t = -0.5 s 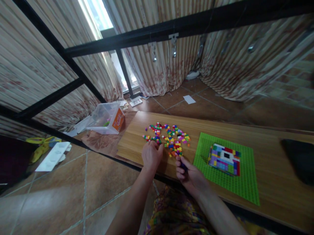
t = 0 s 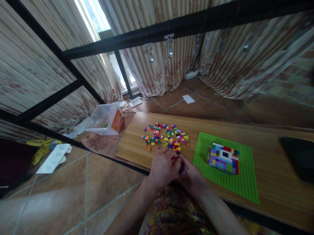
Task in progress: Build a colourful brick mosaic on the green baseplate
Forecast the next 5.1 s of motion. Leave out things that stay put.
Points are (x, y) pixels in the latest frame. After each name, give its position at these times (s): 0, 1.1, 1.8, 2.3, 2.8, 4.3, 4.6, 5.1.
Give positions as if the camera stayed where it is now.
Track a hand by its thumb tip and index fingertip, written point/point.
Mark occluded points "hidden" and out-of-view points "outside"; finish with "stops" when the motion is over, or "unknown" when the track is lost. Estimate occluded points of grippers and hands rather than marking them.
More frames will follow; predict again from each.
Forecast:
handful of purple bricks: (182, 167) (186, 169) (186, 169) (184, 169) (183, 170) (185, 173) stops
left hand: (176, 159)/(177, 162) (157, 136)/(158, 138) (159, 140)/(160, 141) (180, 155)/(181, 156) (144, 129)/(141, 129) (162, 138)/(164, 139) (156, 135)/(158, 137) (156, 134)/(158, 133)
right hand: (179, 156)/(175, 157) (182, 158)/(179, 162) (182, 158)/(179, 162) (181, 157)/(178, 160) (179, 161)/(177, 164) (181, 163)/(178, 166) stops

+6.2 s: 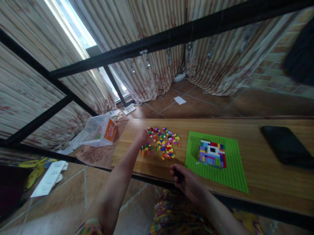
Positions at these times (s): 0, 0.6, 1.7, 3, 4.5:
right hand: (175, 166)/(172, 168) (175, 164)/(172, 168) (174, 153)/(170, 155) (174, 156)/(171, 156) (171, 158)/(170, 161)

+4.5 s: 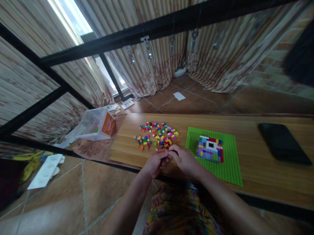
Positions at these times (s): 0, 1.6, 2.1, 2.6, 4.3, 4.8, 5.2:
handful of purple bricks: hidden hidden hidden hidden hidden (138, 168) (137, 158)
small purple brick: hidden hidden hidden hidden hidden (141, 128) (140, 148)
left hand: (170, 152)/(170, 157) (179, 174)/(176, 185) (190, 192)/(186, 202) (191, 191)/(186, 202) unknown
right hand: (169, 152)/(168, 155) (188, 196)/(183, 194) (186, 192)/(185, 200) (187, 187)/(191, 200) (149, 147)/(139, 145) (140, 129)/(141, 130) (140, 145)/(140, 146)

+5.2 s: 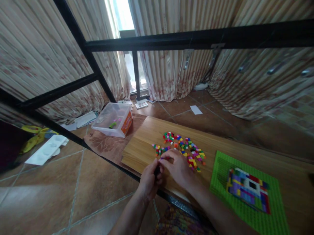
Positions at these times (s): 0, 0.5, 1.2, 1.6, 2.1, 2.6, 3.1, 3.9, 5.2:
handful of purple bricks: (157, 172) (161, 173) (165, 174) hidden hidden hidden (177, 178) (196, 192) hidden
pile of colourful loose bricks: (183, 149) (183, 149) (183, 149) (176, 155) (184, 156) (189, 155) stops
small purple brick: (161, 159) (173, 173) hidden hidden hidden hidden hidden hidden hidden
left hand: (159, 159)/(162, 166) (174, 168)/(174, 180) (170, 158)/(171, 167) (148, 133)/(150, 140) (165, 134)/(168, 140) (169, 136)/(172, 143) (179, 167)/(182, 169) (201, 180)/(203, 182) (194, 162)/(188, 167)
right hand: (162, 157)/(162, 158) (174, 171)/(172, 175) (170, 170)/(167, 169) (165, 136)/(163, 131) (172, 150)/(169, 150) (181, 182)/(173, 179) (195, 189)/(187, 186) (226, 186)/(217, 179) (190, 163)/(185, 161)

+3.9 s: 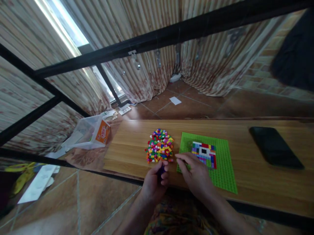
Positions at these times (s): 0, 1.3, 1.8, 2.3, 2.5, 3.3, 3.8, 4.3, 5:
handful of purple bricks: (160, 173) hidden hidden hidden hidden hidden (177, 168) (186, 172) (193, 189)
small dark brick: hidden (153, 149) (170, 156) (217, 151) (212, 148) (210, 148) (211, 149) hidden hidden
left hand: (163, 162)/(166, 163) (153, 149)/(153, 155) (158, 144)/(154, 151) unknown
right hand: (179, 160)/(173, 157) (152, 151)/(151, 151) (172, 157)/(169, 155) (221, 154)/(218, 152) (214, 150)/(213, 148) (212, 149)/(212, 147) (212, 150)/(213, 148) (200, 172)/(192, 166) (221, 161)/(216, 159)

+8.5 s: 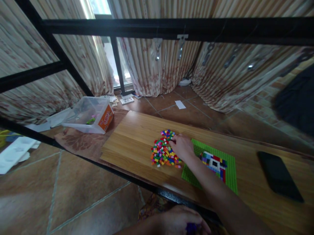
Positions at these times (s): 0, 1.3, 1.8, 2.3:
right hand: (171, 141)/(172, 143) (184, 156)/(178, 157) (189, 153)/(185, 157) (230, 175)/(224, 173)

